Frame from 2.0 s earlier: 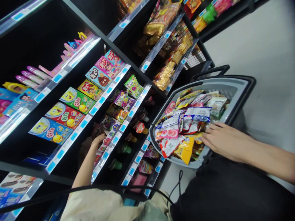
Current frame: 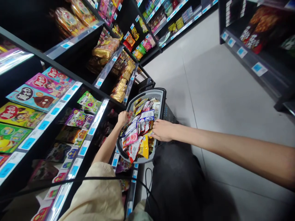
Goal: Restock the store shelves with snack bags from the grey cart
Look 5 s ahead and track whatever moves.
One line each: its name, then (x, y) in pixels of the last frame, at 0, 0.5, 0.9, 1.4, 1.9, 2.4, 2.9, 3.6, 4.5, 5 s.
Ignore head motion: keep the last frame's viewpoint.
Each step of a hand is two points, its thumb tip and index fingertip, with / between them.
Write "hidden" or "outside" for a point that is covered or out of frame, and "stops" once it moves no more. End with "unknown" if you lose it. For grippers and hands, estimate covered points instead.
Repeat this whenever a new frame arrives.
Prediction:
pink peach QQ gummy bag: (130, 115) (126, 99) (154, 99) (167, 103) (170, 103) (171, 103) (171, 103) (171, 104) (148, 103) (161, 104)
left hand: (128, 116)/(128, 116) (118, 95)/(121, 98) (145, 95)/(148, 92) (169, 117)/(159, 99) (171, 119)/(162, 101) (170, 117)/(165, 103) (171, 118)/(165, 103) (170, 117)/(165, 104) (158, 109)/(150, 100) (152, 106)/(160, 104)
right hand: (151, 137)/(156, 134) (148, 111)/(147, 114) (160, 103)/(162, 102) (170, 100)/(168, 108) (175, 100)/(172, 110) (177, 99)/(172, 107) (178, 99)/(172, 107) (178, 99)/(174, 113) (160, 103)/(158, 110) (164, 97)/(170, 108)

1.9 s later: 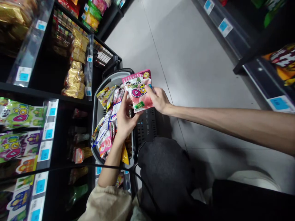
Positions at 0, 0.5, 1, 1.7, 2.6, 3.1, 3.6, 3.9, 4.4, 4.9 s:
pink peach QQ gummy bag: (139, 91) (141, 89) (141, 91) (141, 91) (108, 99) (127, 95) (128, 96) (126, 96) (128, 96) (128, 97)
left hand: (145, 112)/(128, 90) (143, 110)/(133, 92) (144, 110)/(133, 92) (143, 110)/(134, 93) (124, 104)/(110, 92) (116, 102)/(128, 94) (119, 101)/(130, 95) (116, 101)/(129, 94) (117, 101)/(129, 95) (116, 101)/(125, 94)
right hand: (144, 85)/(145, 97) (147, 84)/(144, 94) (147, 84)/(144, 93) (147, 83)/(148, 101) (122, 97)/(124, 106) (127, 85)/(140, 98) (130, 78)/(137, 96) (130, 78)/(134, 97) (129, 81)/(134, 97) (129, 82)/(134, 98)

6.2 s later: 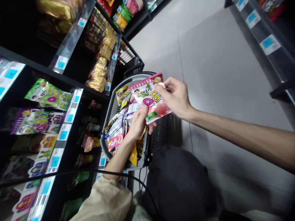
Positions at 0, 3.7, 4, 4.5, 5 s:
pink peach QQ gummy bag: (150, 98) hidden outside hidden hidden
blueberry QQ gummy bag: hidden (134, 113) (134, 113) (131, 108) (163, 90)
left hand: (149, 105)/(154, 121) outside (96, 148)/(103, 142) (128, 115)/(133, 112) (154, 92)/(153, 88)
right hand: (153, 85)/(164, 91) (138, 133)/(146, 131) (137, 136)/(142, 133) (139, 133)/(142, 133) (162, 103)/(158, 83)

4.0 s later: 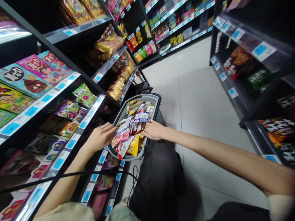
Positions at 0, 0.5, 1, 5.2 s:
blueberry QQ gummy bag: (141, 118) (140, 113) (164, 103) (153, 101)
left hand: (114, 133)/(119, 130) (136, 119)/(140, 118) (158, 104)/(158, 101) (158, 108)/(149, 101)
right hand: (141, 134)/(145, 134) (143, 131)/(145, 132) (162, 110)/(161, 100) (173, 96)/(175, 88)

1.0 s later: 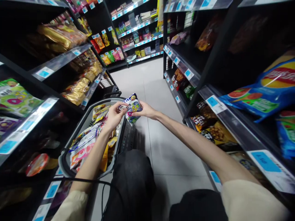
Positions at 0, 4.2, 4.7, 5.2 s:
blueberry QQ gummy bag: (132, 108) (122, 107) (127, 109) (112, 104)
left hand: (127, 109)/(127, 107) (127, 114)/(117, 106) (126, 114)/(121, 105) (118, 111)/(110, 103)
right hand: (132, 115)/(130, 105) (140, 101)/(141, 94) unknown

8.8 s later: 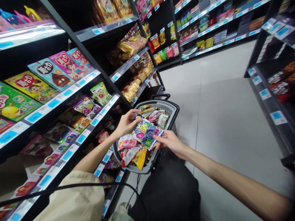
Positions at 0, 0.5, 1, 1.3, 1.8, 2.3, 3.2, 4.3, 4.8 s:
blueberry QQ gummy bag: (147, 132) (145, 132) (146, 131) (144, 128) (141, 136) (139, 140) (60, 134) hidden (59, 135)
left hand: (143, 120)/(140, 113) (140, 118)/(138, 114) (138, 119)/(137, 114) (137, 125)/(135, 122) (135, 130)/(133, 131) (131, 130)/(133, 129) (42, 135)/(48, 129) (73, 127)/(75, 125) (125, 146)/(133, 136)
right hand: (151, 136)/(152, 137) (150, 135)/(152, 139) (151, 133)/(154, 139) (150, 137)/(151, 135) (147, 153)/(153, 158) (147, 149)/(149, 153) (149, 151)/(152, 154) stops

